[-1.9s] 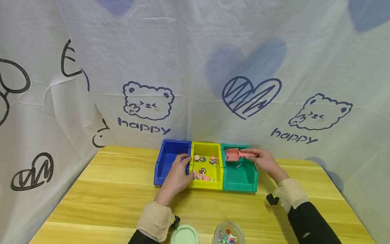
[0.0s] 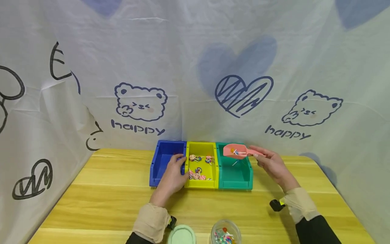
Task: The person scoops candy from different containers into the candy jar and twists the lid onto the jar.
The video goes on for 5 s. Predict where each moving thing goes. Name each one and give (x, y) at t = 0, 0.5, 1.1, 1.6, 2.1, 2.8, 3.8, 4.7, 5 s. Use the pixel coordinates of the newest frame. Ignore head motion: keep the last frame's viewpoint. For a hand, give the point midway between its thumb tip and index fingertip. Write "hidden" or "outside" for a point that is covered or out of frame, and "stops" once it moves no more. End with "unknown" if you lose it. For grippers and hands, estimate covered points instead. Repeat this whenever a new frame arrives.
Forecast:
pink plastic scoop: (237, 151) (237, 154) (236, 170) (236, 184) (237, 199) (237, 216) (242, 222) (237, 200) (233, 190)
bunch of small orange and blue lollipops: (235, 152) (236, 155) (235, 172) (234, 186) (237, 201) (232, 221) hidden hidden hidden
left hand: (188, 162) (187, 162) (188, 163) (200, 169) (214, 197) (220, 228) (220, 228) (215, 211) (206, 189)
right hand: (247, 149) (249, 152) (249, 166) (249, 175) (249, 183) (245, 195) (249, 200) (249, 187) (246, 180)

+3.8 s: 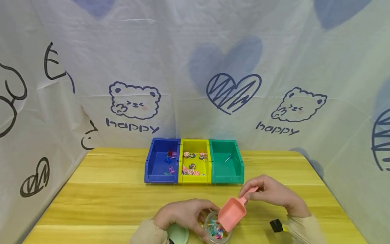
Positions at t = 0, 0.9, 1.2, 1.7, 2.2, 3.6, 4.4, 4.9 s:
pink plastic scoop: (233, 213) (228, 193) (225, 183) (222, 158) (209, 153) (197, 158) (196, 165) (197, 165)
left hand: (212, 219) (208, 204) (199, 183) (179, 163) stops
right hand: (239, 192) (240, 179) (237, 173) (233, 155) (215, 149) (200, 150) (200, 154) (201, 155)

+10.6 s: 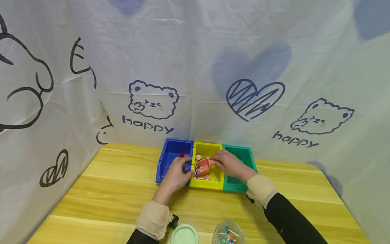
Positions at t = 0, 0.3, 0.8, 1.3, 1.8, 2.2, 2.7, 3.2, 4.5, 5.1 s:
pink plastic scoop: (204, 167) (204, 167) (203, 170) (204, 170) (205, 170) (206, 169) (207, 166) (212, 163) (241, 180) (244, 198)
bunch of swirl lollipops: (199, 171) (199, 171) (197, 173) (198, 173) (199, 172) (200, 170) (200, 167) (205, 165) (230, 185) (234, 204)
left hand: (192, 163) (192, 163) (192, 163) (191, 162) (191, 162) (192, 162) (191, 162) (192, 162) (210, 174) (222, 215)
right hand: (208, 160) (209, 160) (209, 163) (212, 163) (213, 163) (215, 164) (216, 163) (221, 161) (250, 174) (252, 187)

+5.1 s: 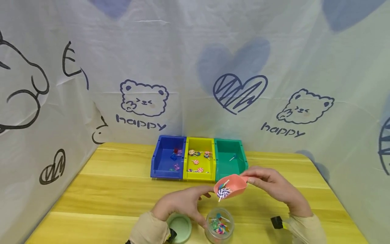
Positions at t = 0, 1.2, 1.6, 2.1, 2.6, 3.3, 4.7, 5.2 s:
pink plastic scoop: (232, 186) (231, 209) (233, 208) (237, 204) (233, 178) (206, 158) (172, 162) (170, 164)
bunch of swirl lollipops: (224, 192) (223, 215) (222, 218) stops
left hand: (212, 204) (214, 215) (215, 216) (214, 216) (204, 197) (158, 152) (156, 156) unknown
right hand: (240, 175) (236, 196) (237, 197) (242, 194) (242, 174) (218, 155) (173, 155) (172, 157)

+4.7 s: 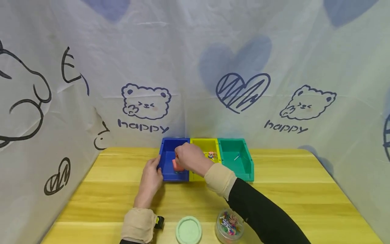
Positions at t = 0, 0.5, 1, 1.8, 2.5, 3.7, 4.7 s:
pink plastic scoop: (177, 165) (174, 166) (174, 162) (176, 154) (177, 153) (177, 150) (177, 149)
right hand: (178, 157) (177, 160) (176, 157) (178, 150) (179, 146) (179, 144) (178, 143)

